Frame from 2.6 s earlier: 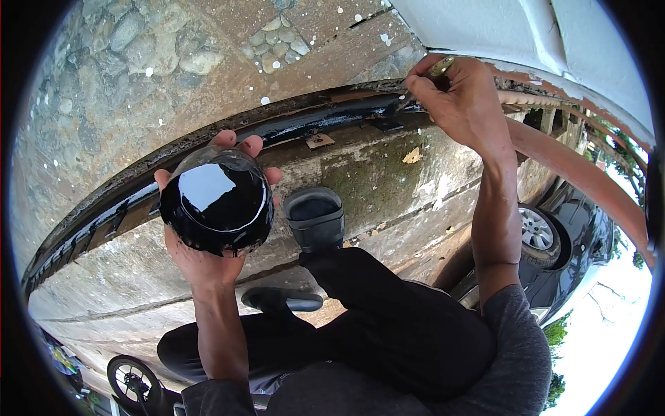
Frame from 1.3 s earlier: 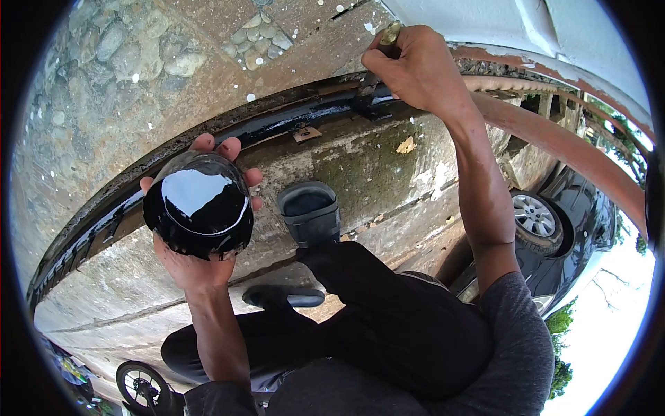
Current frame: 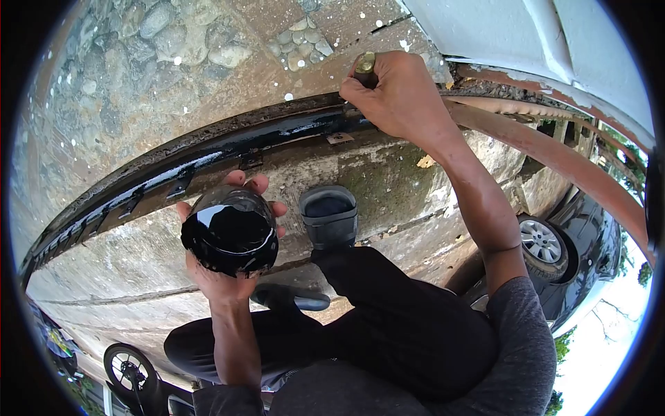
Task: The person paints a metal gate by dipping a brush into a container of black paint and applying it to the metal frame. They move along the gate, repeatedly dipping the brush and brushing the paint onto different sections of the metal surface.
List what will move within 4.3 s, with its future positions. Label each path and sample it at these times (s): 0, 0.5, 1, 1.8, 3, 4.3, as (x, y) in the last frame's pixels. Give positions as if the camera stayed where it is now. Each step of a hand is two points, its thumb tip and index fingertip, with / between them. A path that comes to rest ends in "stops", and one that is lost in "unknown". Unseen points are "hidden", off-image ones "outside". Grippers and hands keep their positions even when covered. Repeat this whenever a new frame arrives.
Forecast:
round container of black paint: (230, 231) (234, 225) (232, 221) (239, 218) (226, 223) (216, 225)
paintbrush with dark handle: (359, 85) (355, 89) (381, 86) (401, 104) (383, 104) (367, 105)
left hand: (171, 209)/(235, 172) (175, 204)/(239, 169) (173, 197)/(238, 162) (177, 193)/(245, 157) (168, 200)/(230, 167) (159, 200)/(219, 160)
right hand: (347, 78)/(369, 87) (343, 91)/(349, 98) (357, 91)/(368, 101) (390, 99)/(393, 108) (394, 113)/(375, 106) (373, 111)/(361, 109)

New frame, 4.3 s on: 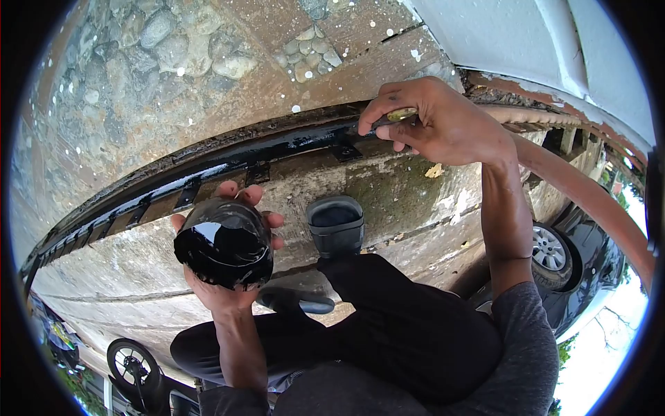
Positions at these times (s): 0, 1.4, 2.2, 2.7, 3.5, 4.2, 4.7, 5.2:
round container of black paint: (223, 244) (212, 285) (212, 282) (208, 283) (206, 279) (268, 278) (284, 241) (288, 247)
paintbrush with dark handle: (376, 124) (294, 158) (251, 162) (215, 184) (187, 181) (318, 386) (319, 285) (338, 295)
left hand: (166, 219)/(225, 181) (165, 272)/(205, 238) (166, 272)/(203, 237) (168, 275)/(200, 241) (168, 272)/(198, 239) (217, 270)/(260, 249) (234, 233)/(277, 205) (243, 244)/(277, 225)
right hand: (382, 131)/(370, 128) (298, 169)/(282, 166) (263, 171)/(250, 164) (226, 197)/(219, 190) (192, 192)/(187, 184) (342, 394)/(324, 394) (352, 295)/(333, 293) (354, 295)/(343, 292)

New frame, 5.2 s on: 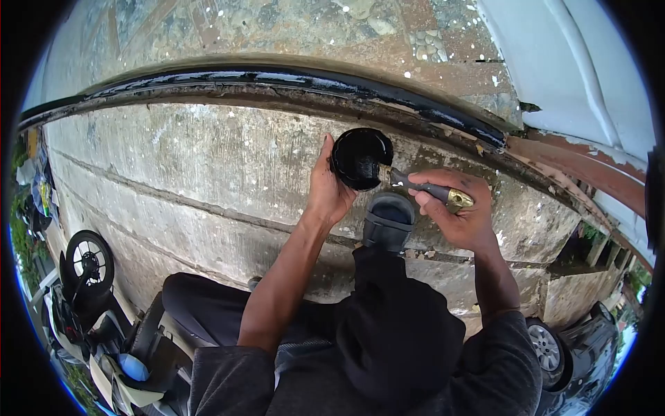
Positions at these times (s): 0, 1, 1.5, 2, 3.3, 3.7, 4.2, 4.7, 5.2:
round container of black paint: (362, 159) (376, 157) (358, 145) (308, 167) (296, 174) (299, 173) (300, 172) (297, 177) (294, 179)
paintbrush with dark handle: (407, 183) (414, 194) (422, 166) (406, 143) (415, 149) (437, 153) (446, 156) (407, 151) (406, 150)
left hand: (326, 134)/(363, 135) (346, 138)/(380, 138) (342, 132)/(372, 127) (289, 156)/(320, 143) (283, 163)/(310, 144) (288, 164)/(316, 146) (289, 160)/(317, 144) (285, 165)/(313, 146) (281, 167)/(310, 148)
right hand: (419, 194)/(416, 175) (430, 221)/(427, 203) (426, 190)/(426, 181) (409, 161)/(401, 163) (414, 162)/(409, 163) (430, 164)/(428, 163) (440, 169)/(439, 167) (406, 165)/(395, 165) (411, 160)/(397, 161)

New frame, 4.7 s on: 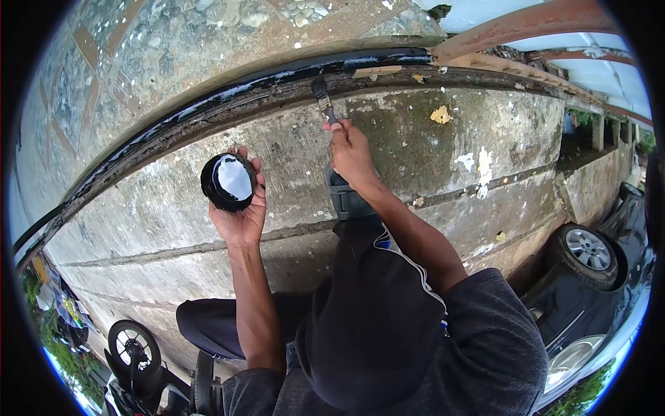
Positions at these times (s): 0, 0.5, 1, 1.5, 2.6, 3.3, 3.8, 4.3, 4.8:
round container of black paint: (229, 182) (227, 185) (224, 189) (216, 199) (188, 257) stops
paintbrush with dark handle: (329, 111) (325, 111) (307, 105) (294, 116) (286, 104) (285, 108) (268, 116) (273, 105) (252, 125)
left hand: (212, 176)/(231, 149) (211, 179)/(229, 152) (207, 184)/(225, 158) (200, 194)/(215, 167) (172, 254)/(182, 232) (175, 261)/(184, 238) (176, 261)/(185, 238) (178, 261)/(183, 236) (180, 255)/(185, 232)
right hand: (334, 125)/(326, 130) (334, 117)/(322, 125) (313, 122)/(314, 124) (304, 131)/(308, 130) (296, 121)/(302, 118) (291, 122)/(296, 123) (280, 131)/(287, 132) (281, 114)/(284, 124) (262, 134)/(259, 146)

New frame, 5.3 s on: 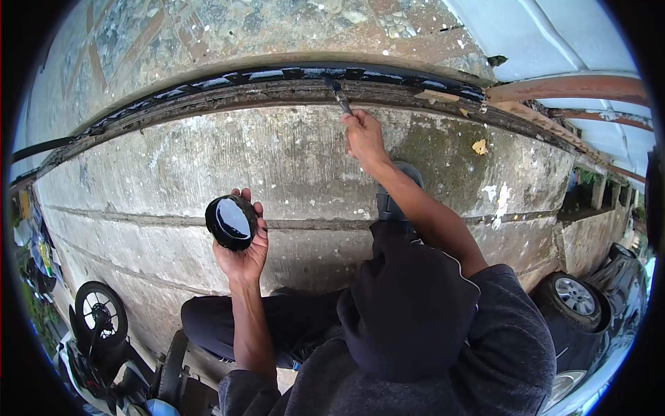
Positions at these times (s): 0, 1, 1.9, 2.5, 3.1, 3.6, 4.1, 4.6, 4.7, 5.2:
round container of black paint: (232, 222) (230, 222) (236, 220) (242, 210) (244, 211) (242, 211) (240, 211) (263, 193) (267, 190) (276, 185)
paintbrush with dark handle: (343, 102) (358, 108) (369, 110) (416, 108) (417, 113) (432, 109) (428, 115) (468, 122) (475, 123) (485, 126)
left hand: (219, 214)/(235, 190) (221, 216)/(233, 190) (226, 212)/(240, 187) (231, 204)/(247, 178) (232, 206)/(248, 180) (232, 205)/(248, 179) (230, 205)/(246, 179) (256, 186)/(271, 161) (263, 184)/(278, 158) (271, 177)/(287, 153)
right hand: (344, 115)/(341, 121) (363, 120)/(360, 118) (369, 124)/(365, 123) (417, 126)/(415, 122) (415, 127)/(414, 131) (430, 124)/(428, 123) (428, 128)/(427, 127) (467, 139)/(465, 138) (472, 142)/(471, 142) (486, 139)/(487, 138)

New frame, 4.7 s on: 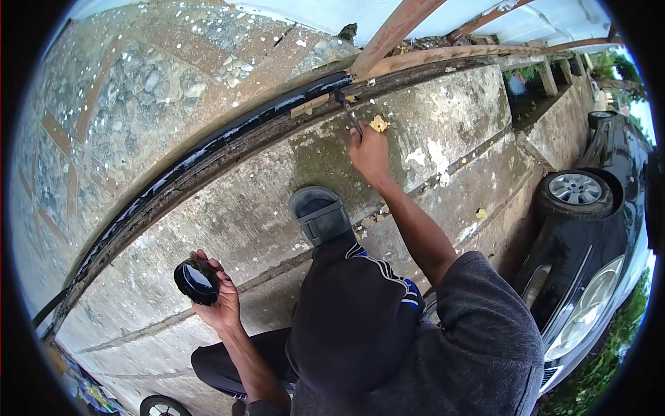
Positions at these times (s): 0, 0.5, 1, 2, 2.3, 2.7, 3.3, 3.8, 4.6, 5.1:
round container of black paint: (196, 281) (200, 275) (204, 279) (196, 303) (195, 306) stops
paintbrush with dark handle: (349, 111) (363, 106) (367, 105) (326, 123) (308, 127) (301, 129) (286, 137) (298, 134) (289, 135) (246, 171)
left hand: (191, 278)/(191, 254) (193, 271)/(195, 247) (195, 278)/(199, 252) (186, 304)/(187, 277) unknown
right hand: (356, 131)/(356, 131) (370, 118)/(372, 115) (372, 128)/(377, 125) (317, 134)/(318, 140) (305, 137)/(305, 140) (297, 142)/(294, 147) (292, 143)/(286, 152) (303, 142)/(299, 148) (288, 156)/(289, 154) (258, 182)/(259, 180)

